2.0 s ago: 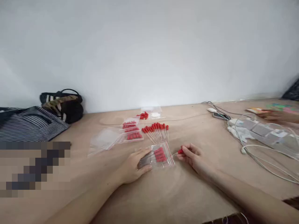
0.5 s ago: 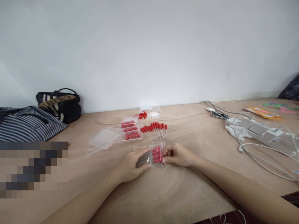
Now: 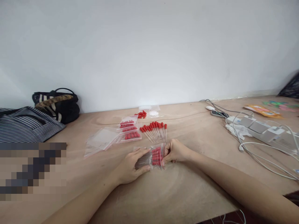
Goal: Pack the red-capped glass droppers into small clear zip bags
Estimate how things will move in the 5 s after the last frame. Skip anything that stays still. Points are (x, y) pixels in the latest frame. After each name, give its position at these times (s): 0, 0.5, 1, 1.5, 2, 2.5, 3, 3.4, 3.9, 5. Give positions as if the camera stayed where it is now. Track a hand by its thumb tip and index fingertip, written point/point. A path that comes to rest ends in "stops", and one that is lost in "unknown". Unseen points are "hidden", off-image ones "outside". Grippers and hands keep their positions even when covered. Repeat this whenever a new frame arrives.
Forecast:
clear zip bag: (152, 157) (154, 161) (173, 135) (179, 131) stops
left hand: (150, 168)/(152, 150) (149, 171)/(154, 155) (145, 161)/(151, 151) (167, 152)/(169, 148) (174, 140)/(175, 143) (177, 139)/(174, 141) (173, 136)/(171, 139) (174, 136)/(172, 139) (177, 139)/(174, 140) (175, 136)/(172, 139)
right hand: (161, 165)/(167, 161) (160, 151)/(168, 153) (187, 130)/(188, 133) (186, 131)/(188, 137) (190, 144)/(185, 137) (189, 139)/(188, 140) (193, 137)/(191, 138) (187, 139)/(186, 139) (184, 141)/(182, 140) (191, 139)/(188, 138)

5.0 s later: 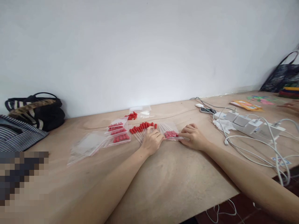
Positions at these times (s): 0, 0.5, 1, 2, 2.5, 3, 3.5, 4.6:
clear zip bag: (169, 131) (168, 131) (168, 132) (167, 132) (167, 131) (167, 131) (167, 132) (172, 125)
left hand: (164, 137)/(162, 140) (164, 137)/(164, 140) (163, 138)/(161, 141) (163, 137)/(164, 140) (164, 137)/(165, 139) (165, 137)/(166, 140) (167, 139)/(167, 141) (145, 145)/(147, 143)
right hand: (180, 138)/(177, 137) (176, 137)/(176, 140) (176, 139)/(175, 139) (171, 138)/(170, 139) (170, 138)/(169, 139) (170, 137)/(169, 138) (171, 138)/(169, 141) (184, 129)/(180, 127)

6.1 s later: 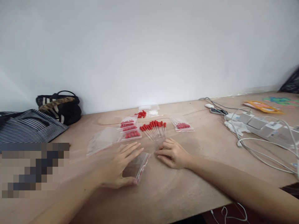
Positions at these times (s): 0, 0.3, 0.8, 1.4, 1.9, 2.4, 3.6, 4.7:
clear zip bag: (135, 167) (135, 156) (138, 156) (137, 157) (141, 156) (141, 154) hidden (145, 154)
red-capped glass dropper: (165, 130) (165, 130) (165, 130) (165, 130) (165, 130) (165, 130) (168, 137) (147, 159)
left hand: (139, 184)/(144, 151) (152, 168)/(148, 145) (156, 165)/(150, 144) (156, 166)/(151, 144) (150, 168)/(147, 143) (149, 162)/(147, 142) unknown
right hand: (159, 158)/(155, 156) (159, 154)/(153, 153) (159, 154)/(154, 151) (157, 173)/(148, 161) (160, 172)/(150, 157) (162, 174)/(152, 160) (172, 128)/(170, 130) (152, 156)/(156, 151)

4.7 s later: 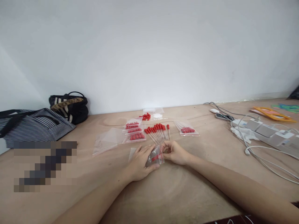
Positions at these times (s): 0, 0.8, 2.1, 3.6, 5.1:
red-capped glass dropper: (169, 131) (168, 130) (162, 155) hidden hidden
left hand: (158, 166)/(157, 146) (149, 170)/(149, 149) (149, 169)/(149, 149) stops
right hand: (157, 158)/(161, 154) (170, 128)/(167, 130) (167, 155)/(165, 155) (177, 129)/(178, 128) (169, 131)/(168, 130)

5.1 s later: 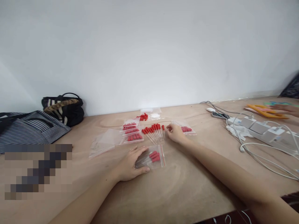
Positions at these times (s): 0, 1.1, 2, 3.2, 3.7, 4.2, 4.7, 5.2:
red-capped glass dropper: (164, 132) (169, 148) (158, 160) hidden hidden hidden hidden hidden
red-capped glass dropper: hidden (160, 131) (160, 131) (159, 130) (175, 142) (165, 146) (159, 149) (153, 152)
right hand: (167, 132)/(166, 130) (172, 138)/(175, 139) (165, 163)/(164, 160) (157, 129)/(161, 130) (172, 139)/(178, 131) (168, 141)/(169, 141) (163, 145)/(165, 146) (157, 150)/(159, 144)

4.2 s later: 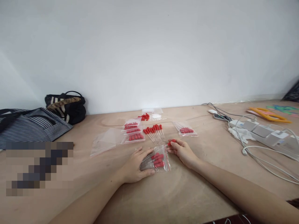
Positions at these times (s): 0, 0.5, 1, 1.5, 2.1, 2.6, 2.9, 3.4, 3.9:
clear zip bag: (154, 160) (154, 159) (153, 158) (153, 161) (150, 160) (149, 159) stops
red-capped glass dropper: (166, 146) (161, 149) (154, 152) hidden hidden hidden hidden hidden hidden
left hand: (154, 173)/(155, 151) (153, 172)/(154, 150) (153, 173)/(153, 148) (152, 175)/(153, 148) (140, 160)/(145, 149) (149, 186)/(145, 177) (151, 181)/(142, 179) (151, 174)/(145, 174) (151, 175)/(145, 174)
right hand: (169, 142)/(170, 142) (164, 146)/(166, 146) (158, 150)/(160, 144) (156, 154)/(162, 150) (167, 167)/(160, 161) (162, 170)/(156, 164) (157, 168)/(154, 164) (158, 163)/(160, 165) (153, 168)/(159, 164)

